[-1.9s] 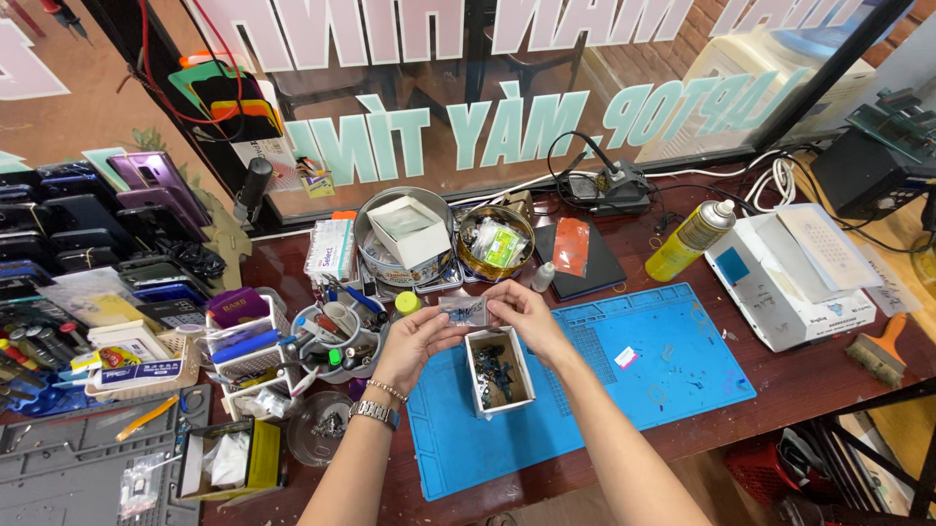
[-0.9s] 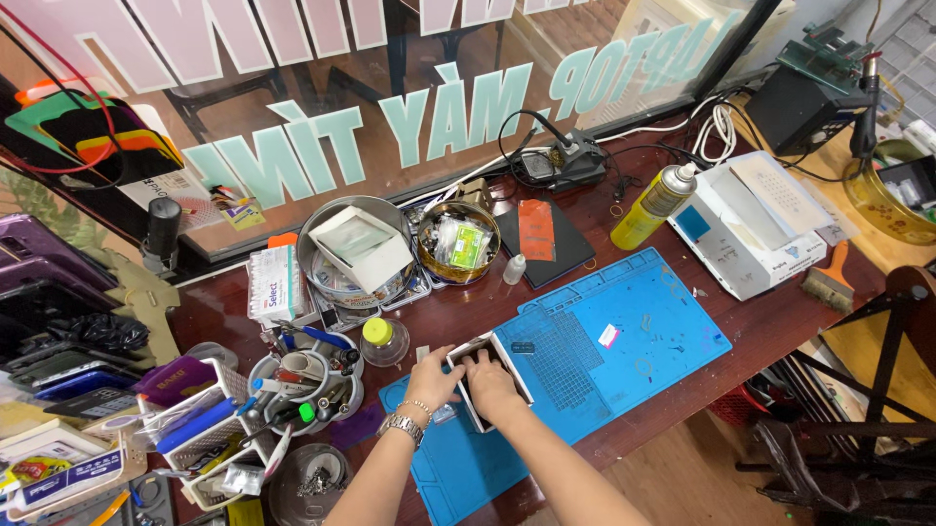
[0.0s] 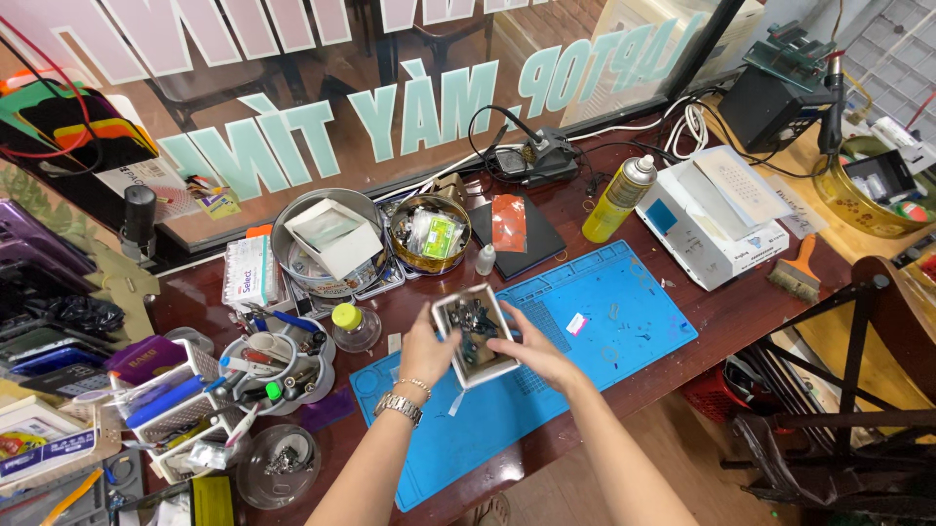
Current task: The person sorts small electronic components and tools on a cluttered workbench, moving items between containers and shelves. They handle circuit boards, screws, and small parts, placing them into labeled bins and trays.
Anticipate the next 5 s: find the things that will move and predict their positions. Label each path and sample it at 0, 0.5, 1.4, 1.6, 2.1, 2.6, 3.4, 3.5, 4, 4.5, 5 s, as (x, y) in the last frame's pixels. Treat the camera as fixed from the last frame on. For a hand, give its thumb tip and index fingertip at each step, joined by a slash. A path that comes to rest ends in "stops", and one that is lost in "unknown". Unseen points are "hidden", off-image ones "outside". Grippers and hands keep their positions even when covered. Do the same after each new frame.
small white cardboard box: (475, 336) (483, 340) (468, 340) (461, 345) (465, 329) (470, 339) (517, 293) (526, 301) (486, 332) (479, 338) (468, 337)
pile of small circuit boards and parts: (471, 327) (483, 332) (478, 350) (477, 354) hidden hidden (483, 373) stops
left hand: (456, 331)/(427, 297) (458, 346)/(444, 298) (446, 354)/(426, 307) (439, 350)/(430, 313) (445, 349)/(444, 340) (427, 364)/(446, 356) (429, 356)/(438, 350) (433, 352)/(439, 350) (466, 329)/(456, 314) (470, 341)/(441, 315) (460, 334)/(430, 314)
right hand: (488, 342)/(500, 301) (496, 354)/(518, 299) (467, 348)/(464, 314) (495, 332)/(506, 304) (473, 362)/(501, 286) (475, 380)/(463, 328) (502, 331)/(564, 276) (511, 324)/(573, 276) (512, 337)/(512, 309) (469, 337)/(469, 331) (472, 328)/(477, 321)

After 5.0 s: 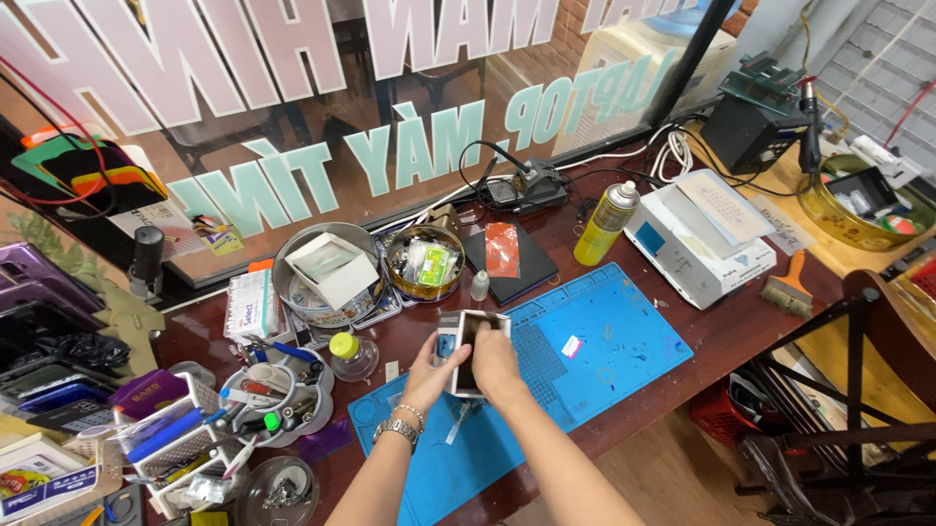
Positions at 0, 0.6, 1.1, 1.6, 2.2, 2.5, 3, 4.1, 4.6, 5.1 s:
small white cardboard box: (475, 352) (460, 345) (470, 359) (468, 357) (430, 351) (429, 354) (463, 370) (429, 363) (393, 304) (275, 240)
left hand: (466, 349)/(439, 330) (438, 342)/(423, 328) (465, 357)/(436, 337) (452, 353)/(434, 330) (418, 349)/(390, 336) (400, 350)/(399, 344) (437, 364)/(427, 348) (401, 364)/(395, 362) (363, 310)/(372, 308) (252, 264)/(248, 258)
right hand: (479, 343)/(484, 337) (518, 359)/(534, 344) (466, 368)/(465, 369) (464, 369)/(463, 372) (481, 355)/(481, 356) (490, 369)/(499, 354) (448, 379)/(444, 378) (470, 355)/(473, 353) (427, 306)/(424, 288) (326, 250)/(326, 248)

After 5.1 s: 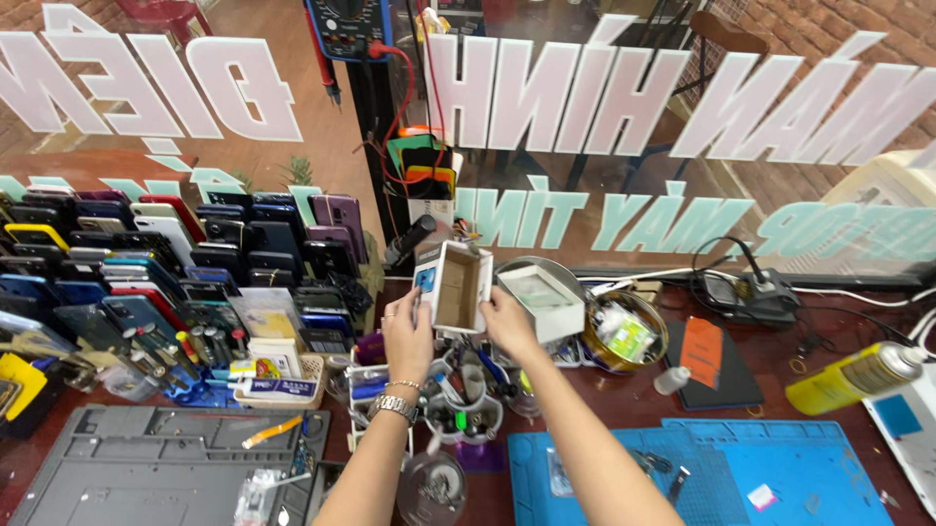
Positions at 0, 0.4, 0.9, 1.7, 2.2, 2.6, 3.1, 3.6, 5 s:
small white cardboard box: (453, 288) (405, 276) (402, 265) (410, 267) (410, 267) (410, 270) (403, 261) (391, 271) (391, 271)
black flex cable strip: (677, 485) (677, 485) (677, 485) (677, 485) (677, 485) (677, 485) (677, 485) (677, 485) (594, 372)
left hand: (424, 304)/(418, 293) (386, 287)/(381, 281) (385, 280)/(383, 264) (388, 297)/(387, 301) (396, 301)/(385, 293) (402, 290)/(391, 282) (404, 280)/(373, 256) (491, 293)/(495, 279) (562, 381)/(567, 383)
right hand: (484, 303)/(482, 298) (435, 292)/(442, 286) (430, 270)/(431, 260) (434, 268)/(442, 257) (435, 274)/(444, 259) (437, 277)/(442, 261) (420, 280)/(435, 263) (497, 300)/(498, 293) (580, 359)/(578, 350)

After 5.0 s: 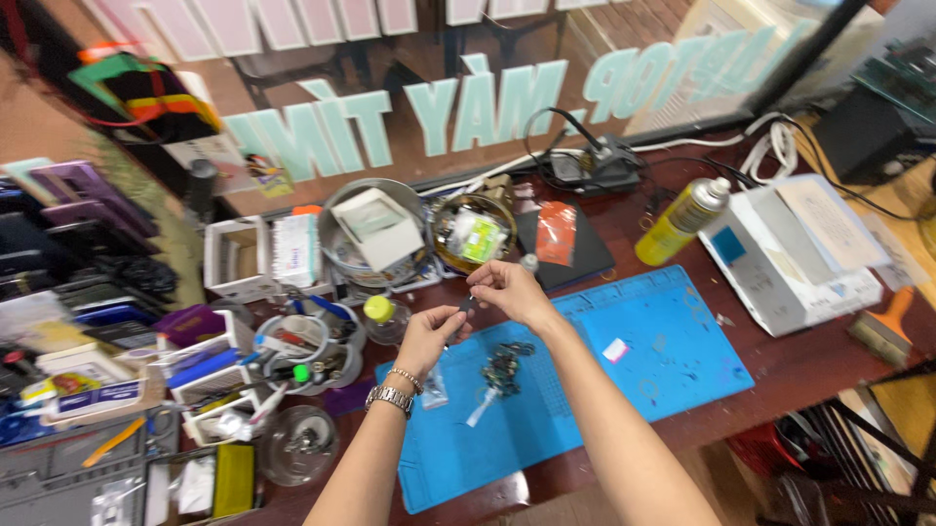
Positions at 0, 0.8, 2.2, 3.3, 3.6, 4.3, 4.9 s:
black flex cable strip: (464, 308) (286, 224) (255, 248) stops
handful of blue-green circuit boards: hidden hidden hidden (497, 348) (490, 348) (495, 350) (462, 364)
left hand: (462, 316)/(469, 316) (286, 265)/(294, 263) (484, 367)/(476, 356) (474, 354)/(471, 346) (473, 344)/(477, 333) (482, 349)/(484, 341) (456, 353)/(461, 346)
right hand: (472, 292)/(471, 283) (327, 227)/(326, 223) (522, 351)/(527, 342) (516, 350)/(510, 341) (507, 342)/(490, 336) (508, 346)/(500, 337) (528, 335)/(529, 322)

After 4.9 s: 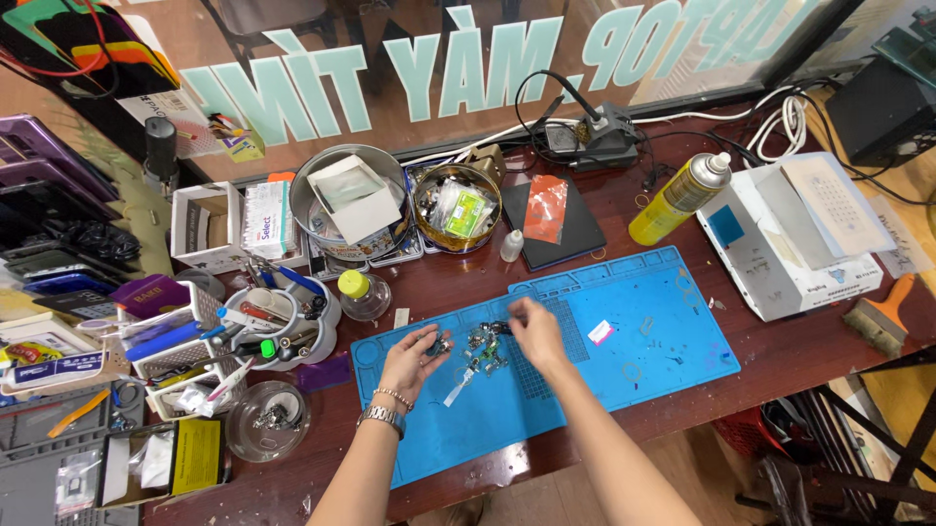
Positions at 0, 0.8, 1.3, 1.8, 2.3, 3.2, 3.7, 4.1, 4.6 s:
handful of blue-green circuit boards: (437, 346) (415, 342) (450, 344) (479, 328) (494, 344) outside outside outside outside
left hand: (431, 335)/(437, 327) (406, 336)/(414, 326) (435, 340)/(455, 326) (467, 334)/(477, 319) (471, 339)/(483, 331) outside outside outside outside
right hand: (507, 318)/(509, 305) (501, 349)/(515, 333) (494, 340)/(500, 333) (477, 337)/(486, 328) (508, 348)/(509, 339) outside outside outside outside

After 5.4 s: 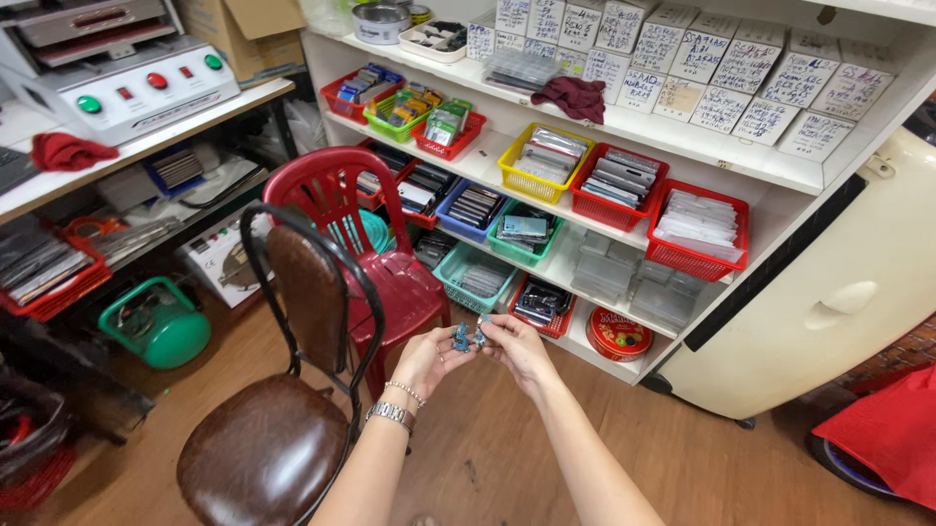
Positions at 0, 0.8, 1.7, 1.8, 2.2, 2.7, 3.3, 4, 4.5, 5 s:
handful of blue-green circuit boards: (469, 336) (474, 170) (435, 63) (432, 58) (422, 55) (421, 49) (424, 48) (430, 42) stops
left hand: (450, 327)/(465, 331) (469, 168)/(474, 169) (432, 65)/(432, 68) (429, 60)/(428, 61) (421, 53)/(420, 55) (421, 48)/(418, 49) (422, 48)/(419, 50) (427, 46)/(425, 46) stops
right hand: (486, 323)/(482, 322) (481, 166)/(480, 167) (447, 59)/(449, 58) (443, 56)/(444, 55) (435, 53)/(436, 51) (434, 48)/(434, 48) (442, 42)/(443, 41) (433, 43)/(433, 43) (439, 43)/(440, 44) (442, 43)/(442, 43)

